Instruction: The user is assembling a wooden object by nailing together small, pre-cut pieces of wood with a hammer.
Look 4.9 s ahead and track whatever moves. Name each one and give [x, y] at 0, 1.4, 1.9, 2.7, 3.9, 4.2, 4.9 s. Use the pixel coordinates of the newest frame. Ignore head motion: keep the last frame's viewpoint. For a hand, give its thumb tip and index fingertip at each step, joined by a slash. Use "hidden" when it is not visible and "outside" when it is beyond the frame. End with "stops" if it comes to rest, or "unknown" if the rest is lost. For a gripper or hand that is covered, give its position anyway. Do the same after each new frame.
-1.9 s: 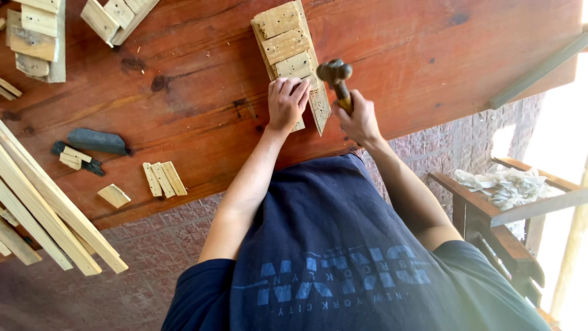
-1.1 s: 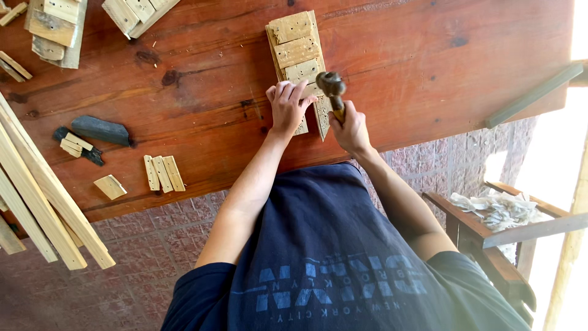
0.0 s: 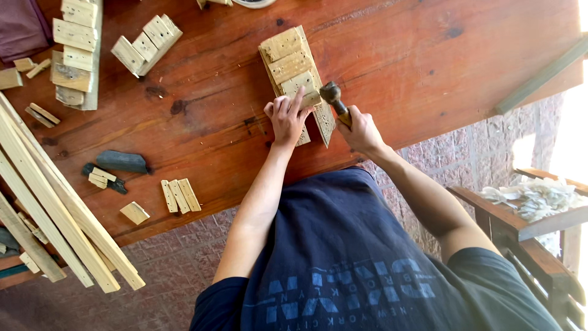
ball-peen hammer with yellow handle: [339, 107] [343, 75] [344, 82] stops
small metal nail: hidden hidden hidden hidden hidden [316, 108] [291, 110]
left hand: [316, 109]/[300, 87] [312, 110]/[313, 98] [290, 100]/[287, 89] [277, 4]/outside [270, 66]/[249, 45] [292, 126]/[272, 103] [290, 117]/[267, 98]
right hand: [339, 127]/[346, 121] [341, 97]/[348, 75] [313, 98]/[311, 87] outside [293, 25]/[289, 9] [320, 104]/[316, 100] [294, 108]/[292, 107]

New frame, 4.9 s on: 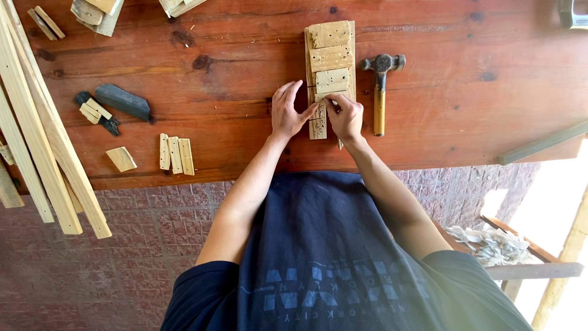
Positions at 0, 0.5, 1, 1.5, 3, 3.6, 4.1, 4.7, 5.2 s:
ball-peen hammer with yellow handle: [380, 87] [380, 87] [380, 87] [380, 87] [380, 90] [340, 111] stops
left hand: [319, 106]/[301, 80] [319, 106]/[301, 81] [320, 106]/[302, 82] [321, 108]/[303, 83] [344, 135]/[345, 132] [320, 100]/[319, 98] stops
right hand: [327, 98]/[325, 97] [327, 99]/[324, 99] [327, 101]/[325, 100] [326, 104]/[322, 102] [372, 107]/[382, 111] [336, 132]/[347, 136] stops

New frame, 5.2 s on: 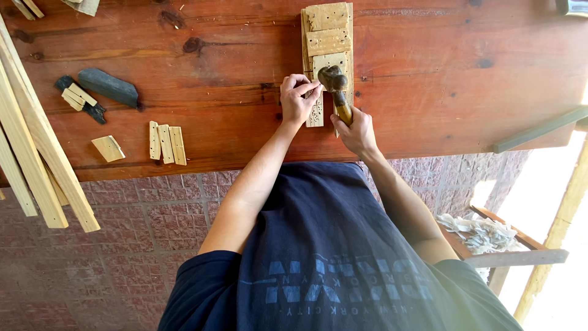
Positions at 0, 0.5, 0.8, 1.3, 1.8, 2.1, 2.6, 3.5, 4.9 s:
ball-peen hammer with yellow handle: [339, 96] [339, 96] [335, 94] [338, 97] [341, 109] [375, 85] [381, 56] [404, 55] outside
left hand: [321, 86]/[320, 83] [325, 92]/[318, 82] [322, 90]/[316, 81] [323, 92]/[315, 80] [324, 82]/[318, 76] [323, 82]/[316, 78] [324, 84]/[313, 78] [408, 61]/[394, 48] outside
right hand: [334, 117]/[344, 123] [332, 118]/[342, 123] [331, 118]/[343, 122] [331, 119]/[340, 124] [337, 131]/[342, 131] [360, 108]/[362, 104] [369, 80]/[376, 75] [381, 88]/[392, 72] outside

